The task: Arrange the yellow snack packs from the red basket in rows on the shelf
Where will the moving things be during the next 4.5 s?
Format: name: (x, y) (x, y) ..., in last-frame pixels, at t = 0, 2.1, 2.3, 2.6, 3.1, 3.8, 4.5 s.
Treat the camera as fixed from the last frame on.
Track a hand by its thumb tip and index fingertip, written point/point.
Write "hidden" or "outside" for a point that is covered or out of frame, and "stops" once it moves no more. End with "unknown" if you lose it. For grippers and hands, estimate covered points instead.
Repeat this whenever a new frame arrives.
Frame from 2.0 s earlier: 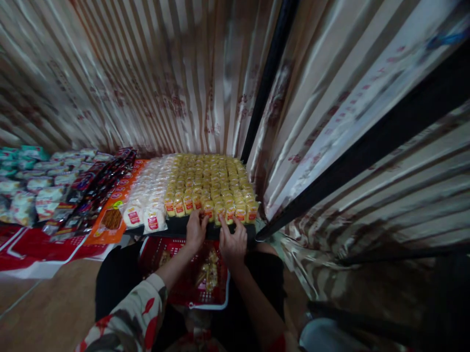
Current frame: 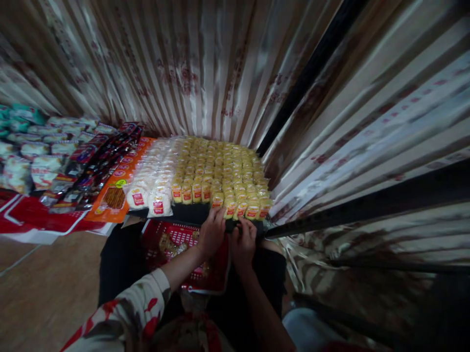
yellow snack pack: hidden (189, 255) (188, 251) (194, 240) (198, 203) (207, 195) (208, 196)
left hand: (222, 219)/(227, 209) (184, 261)/(186, 257) (183, 254)/(190, 245) (192, 242)/(193, 234) (198, 204)/(198, 191) (203, 196)/(201, 184) (204, 197)/(202, 197)

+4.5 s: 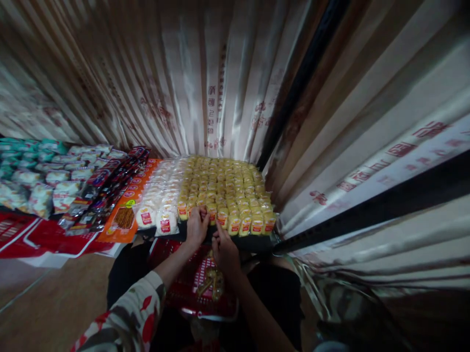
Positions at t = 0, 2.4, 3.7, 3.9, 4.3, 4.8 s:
yellow snack pack: hidden (191, 268) (201, 258) (200, 260) (202, 241) (206, 223)
left hand: (208, 214)/(206, 214) (188, 257)/(188, 259) (192, 263)/(187, 254) (193, 260)/(185, 251) (195, 240)/(198, 225) (201, 224)/(207, 210)
right hand: (215, 239)/(215, 220) (190, 261)/(191, 257) (209, 262)/(211, 246) (207, 266)/(208, 249) (215, 261)/(214, 245) (220, 257)/(215, 244)

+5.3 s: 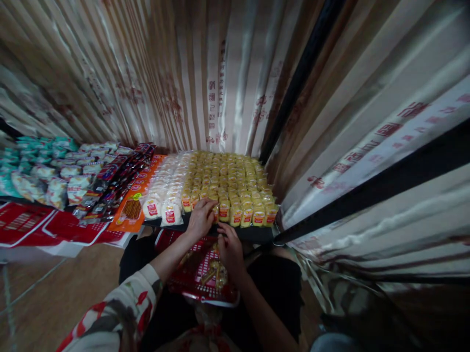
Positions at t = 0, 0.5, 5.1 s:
left hand: (211, 213)/(218, 203) (212, 211)/(207, 200) (208, 249)/(206, 248)
right hand: (221, 236)/(217, 224) (222, 234)/(217, 221) (231, 246)/(219, 248)

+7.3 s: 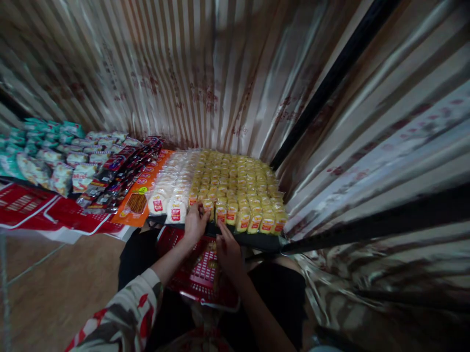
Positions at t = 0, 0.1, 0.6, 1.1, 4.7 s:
left hand: (207, 212)/(204, 205) (208, 212)/(205, 205) (208, 208)/(205, 205) (208, 209)/(207, 204) (196, 255)/(195, 252)
right hand: (217, 237)/(216, 222) (218, 237)/(216, 223) (218, 238)/(216, 223) (219, 238)/(217, 224) (203, 262)/(198, 255)

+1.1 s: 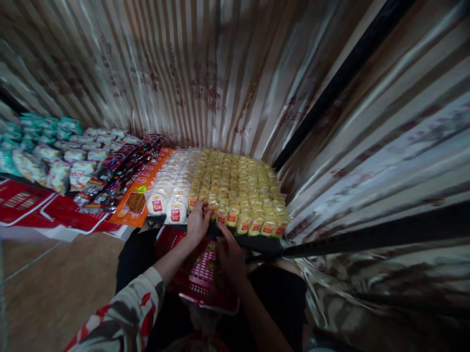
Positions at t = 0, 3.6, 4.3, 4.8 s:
yellow snack pack: hidden (195, 256) (202, 218) (210, 215)
left hand: (209, 211)/(208, 205) (196, 257)/(195, 254) (201, 222)/(200, 215) (209, 219)/(207, 209)
right hand: (220, 240)/(218, 225) (203, 264)/(198, 257) (211, 240)/(209, 225) (223, 235)/(218, 221)

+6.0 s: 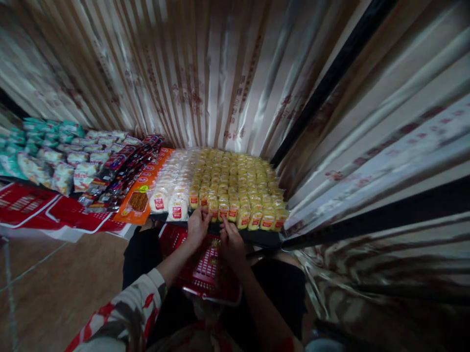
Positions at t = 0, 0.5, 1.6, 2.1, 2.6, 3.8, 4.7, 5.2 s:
yellow snack pack: hidden hidden hidden hidden (197, 252) (200, 256) (191, 220) (199, 209)

